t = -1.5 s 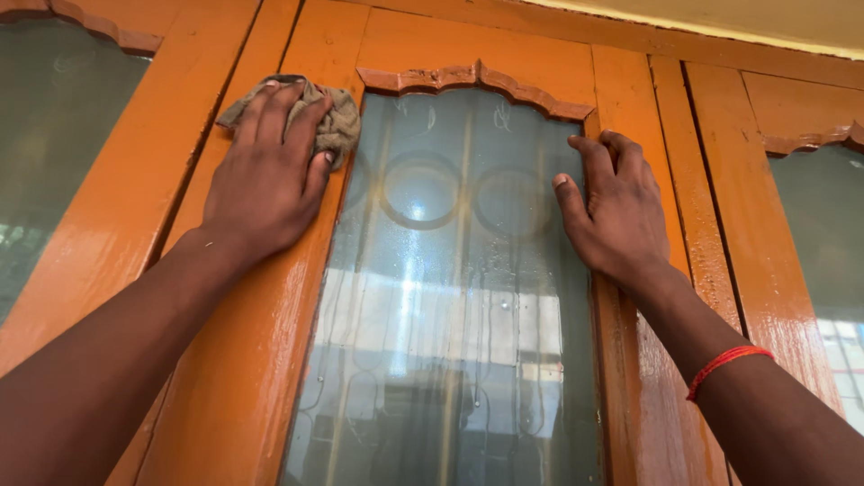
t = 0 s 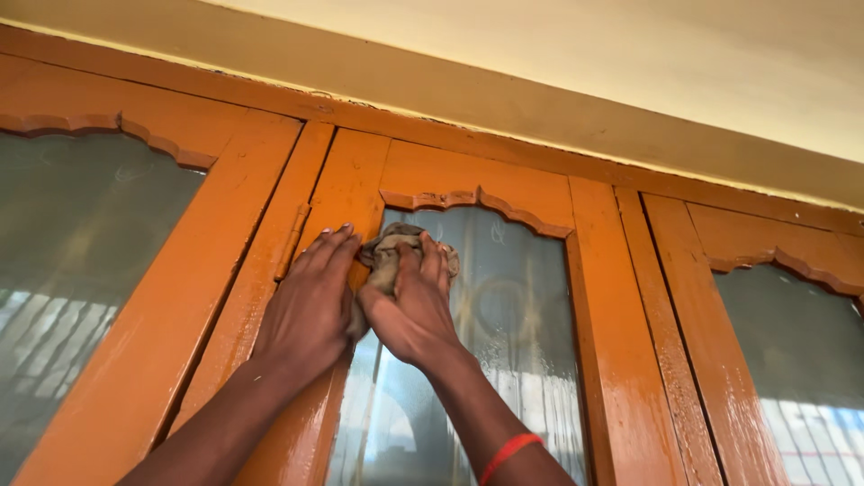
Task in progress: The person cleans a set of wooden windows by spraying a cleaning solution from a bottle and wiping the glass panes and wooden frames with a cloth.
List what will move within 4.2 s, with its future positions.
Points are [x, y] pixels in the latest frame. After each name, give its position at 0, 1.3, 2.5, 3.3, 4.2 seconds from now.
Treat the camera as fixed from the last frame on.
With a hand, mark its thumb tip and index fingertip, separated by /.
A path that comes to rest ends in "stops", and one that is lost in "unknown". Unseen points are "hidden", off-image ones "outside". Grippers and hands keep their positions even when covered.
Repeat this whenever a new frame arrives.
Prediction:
brown cleaning cloth: [401, 267] [439, 244] [525, 273] [522, 301] [480, 270]
right hand: [367, 296]/[410, 242] [433, 238]/[446, 210] [525, 268]/[535, 242] [517, 286]/[529, 250] [455, 260]/[482, 224]

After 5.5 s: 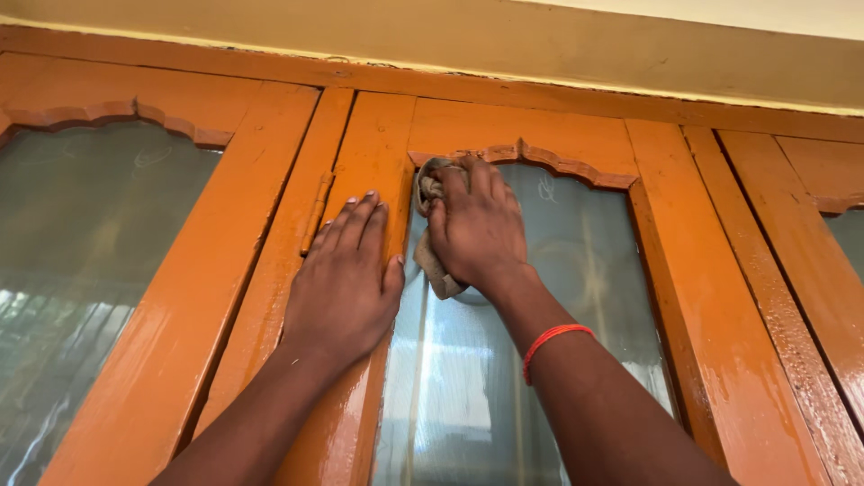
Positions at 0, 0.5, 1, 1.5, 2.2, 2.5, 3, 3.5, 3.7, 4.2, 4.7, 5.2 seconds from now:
brown cleaning cloth: [447, 220] [507, 201] [546, 216] [564, 227] [575, 306] [474, 349] [564, 337] [436, 475] [515, 463] outside [584, 480] outside
left hand: [396, 257]/[376, 206] [398, 256]/[377, 205] [393, 260]/[374, 207] [391, 260]/[373, 208] [390, 261]/[375, 209] [393, 264]/[377, 211] [386, 277]/[373, 224] [383, 296]/[370, 242] [381, 306]/[367, 248] [376, 327]/[362, 267] [367, 364]/[356, 299] [358, 413]/[348, 338]
right hand: [438, 206]/[444, 171] [494, 190]/[508, 159] [535, 204]/[548, 176] [560, 211]/[568, 183] [552, 283]/[576, 238] [450, 351]/[467, 291] [539, 315]/[566, 269] outside/[408, 429] [485, 477]/[482, 400] outside/[408, 418] [558, 476]/[561, 398] outside

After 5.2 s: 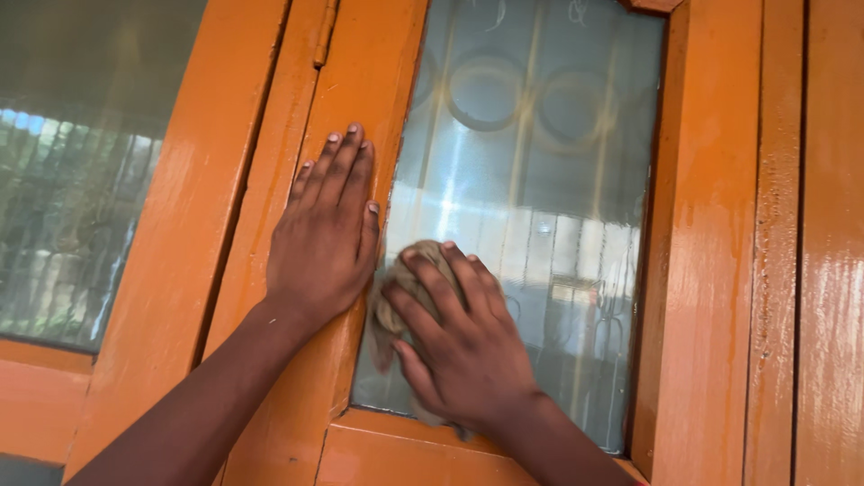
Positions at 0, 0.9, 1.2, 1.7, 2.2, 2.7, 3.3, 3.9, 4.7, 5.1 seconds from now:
brown cleaning cloth: [421, 317] [418, 268] [439, 360] [568, 208] [539, 299] [528, 256] [545, 272] [565, 283] [570, 264] [584, 381]
left hand: [369, 206]/[361, 144] [357, 271]/[350, 209] [352, 274]/[346, 211] [352, 276]/[346, 212] [495, 382]/[500, 279] [523, 308]/[549, 245] [589, 317]/[584, 243] [602, 329]/[604, 259] [554, 303]/[605, 241] [555, 438]/[612, 406]
right hand: [401, 342]/[393, 287] [389, 290]/[397, 233] [454, 381]/[416, 351] [565, 191]/[583, 148] [543, 308]/[531, 253] [618, 260]/[624, 205] [654, 243]/[677, 194] [679, 245]/[682, 200] [688, 243]/[681, 202] [690, 242]/[679, 205]

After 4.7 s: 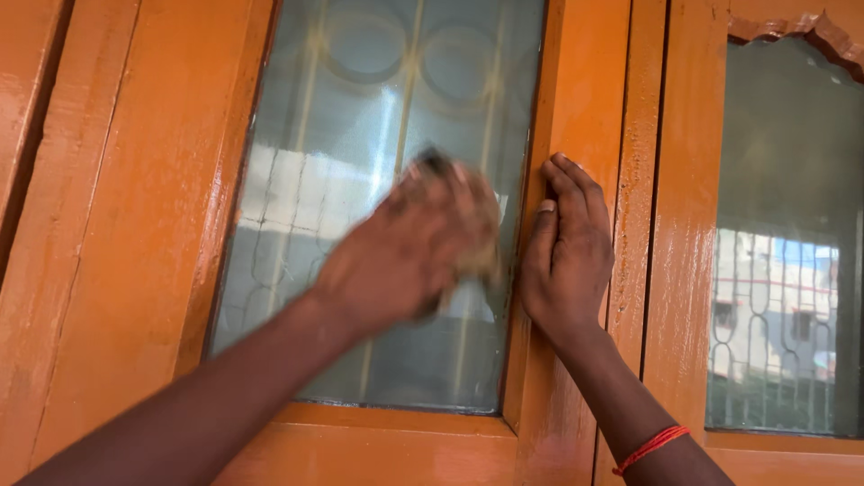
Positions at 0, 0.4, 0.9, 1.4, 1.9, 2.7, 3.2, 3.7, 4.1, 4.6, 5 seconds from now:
brown cleaning cloth: [452, 229] [462, 345] [453, 261] [403, 359] [428, 386] [333, 315] [192, 449] [151, 278] [228, 443] [207, 462] [254, 453]
left hand: [438, 270]/[485, 205] [432, 403]/[487, 367] [443, 313]/[492, 258] [361, 441]/[431, 397] [408, 438]/[453, 410] [338, 367]/[369, 343] [227, 474]/[228, 433] [166, 328]/[175, 249] [217, 484]/[204, 394] outside/[216, 413] [174, 458]/[178, 406]
right hand: [554, 205]/[550, 165] [555, 204]/[548, 167] [555, 205]/[546, 172] [555, 207]/[546, 175] [549, 207]/[543, 177] [539, 212]/[538, 193] [545, 216]/[546, 192] [514, 248]/[528, 209] [309, 422]/[279, 381] [195, 476]/[200, 412] outside/[225, 426]

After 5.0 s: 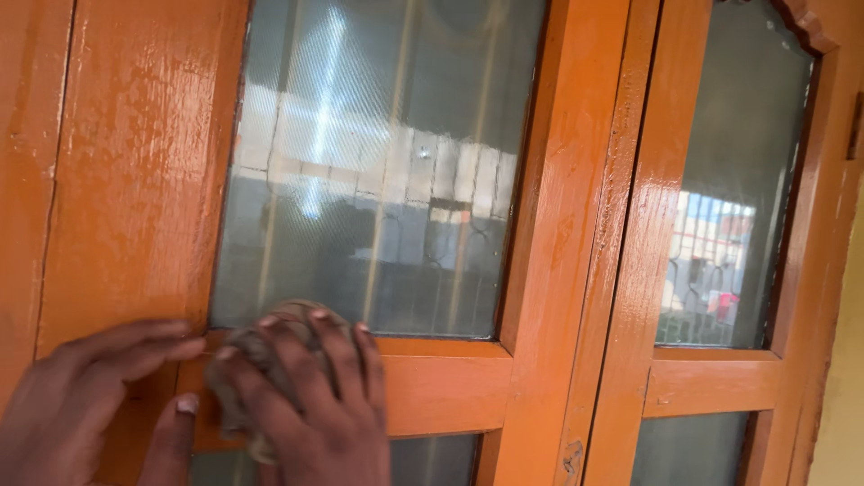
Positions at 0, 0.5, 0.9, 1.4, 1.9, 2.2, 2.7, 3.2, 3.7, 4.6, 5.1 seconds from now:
brown cleaning cloth: [277, 378] [343, 374] [408, 383] [555, 150] [548, 281] [525, 344] [565, 108] [573, 48] [536, 278] [557, 276] [559, 243]
left hand: [185, 389]/[181, 340] [122, 336]/[134, 264] [173, 342]/[142, 265] [242, 312]/[207, 243] [246, 310]/[214, 251] [310, 282]/[287, 204] [382, 148]/[371, 74] [329, 86]/[318, 2] [300, 68]/outside [286, 113]/[257, 20] [274, 170]/[246, 97]
right hand: [258, 414]/[246, 354] [272, 398]/[325, 334] [368, 400]/[384, 371] [528, 155]/[556, 103] [525, 289]/[555, 252] [503, 339]/[514, 326] [537, 112]/[573, 64] [548, 52]/[585, 2] [505, 289]/[536, 237] [532, 285]/[561, 235] [538, 263]/[562, 223]

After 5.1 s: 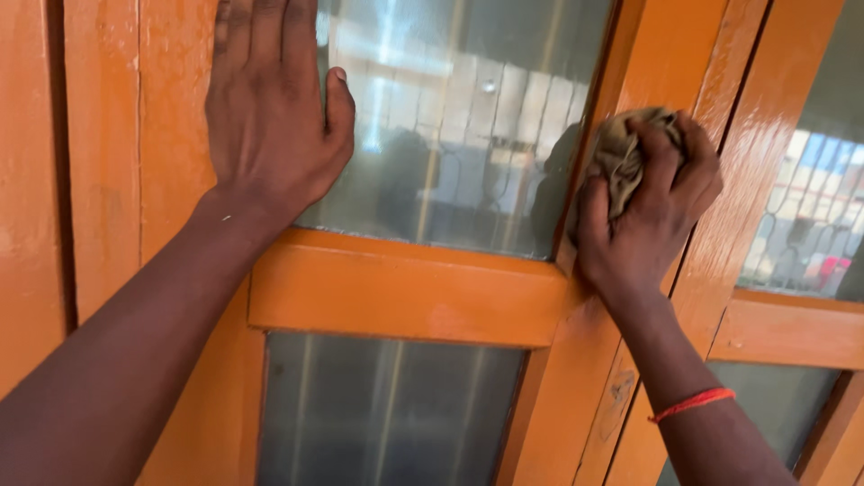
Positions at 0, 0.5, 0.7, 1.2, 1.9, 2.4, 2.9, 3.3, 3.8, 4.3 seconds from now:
brown cleaning cloth: [628, 165] [601, 245] [590, 296] [598, 250] [470, 295] [596, 334] [625, 451] outside outside outside
left hand: [329, 78]/outside [311, 130]/[288, 36] [306, 165]/[278, 75] [301, 232]/[269, 151] [300, 275]/[266, 203] [367, 324]/[325, 252] [599, 483]/[627, 415] outside outside outside
right hand: [600, 187]/[633, 141] [572, 261]/[606, 214] [554, 320]/[584, 269] [560, 274]/[592, 226] [435, 321]/[459, 264] [562, 348]/[598, 306] [600, 452]/[630, 418] outside outside outside

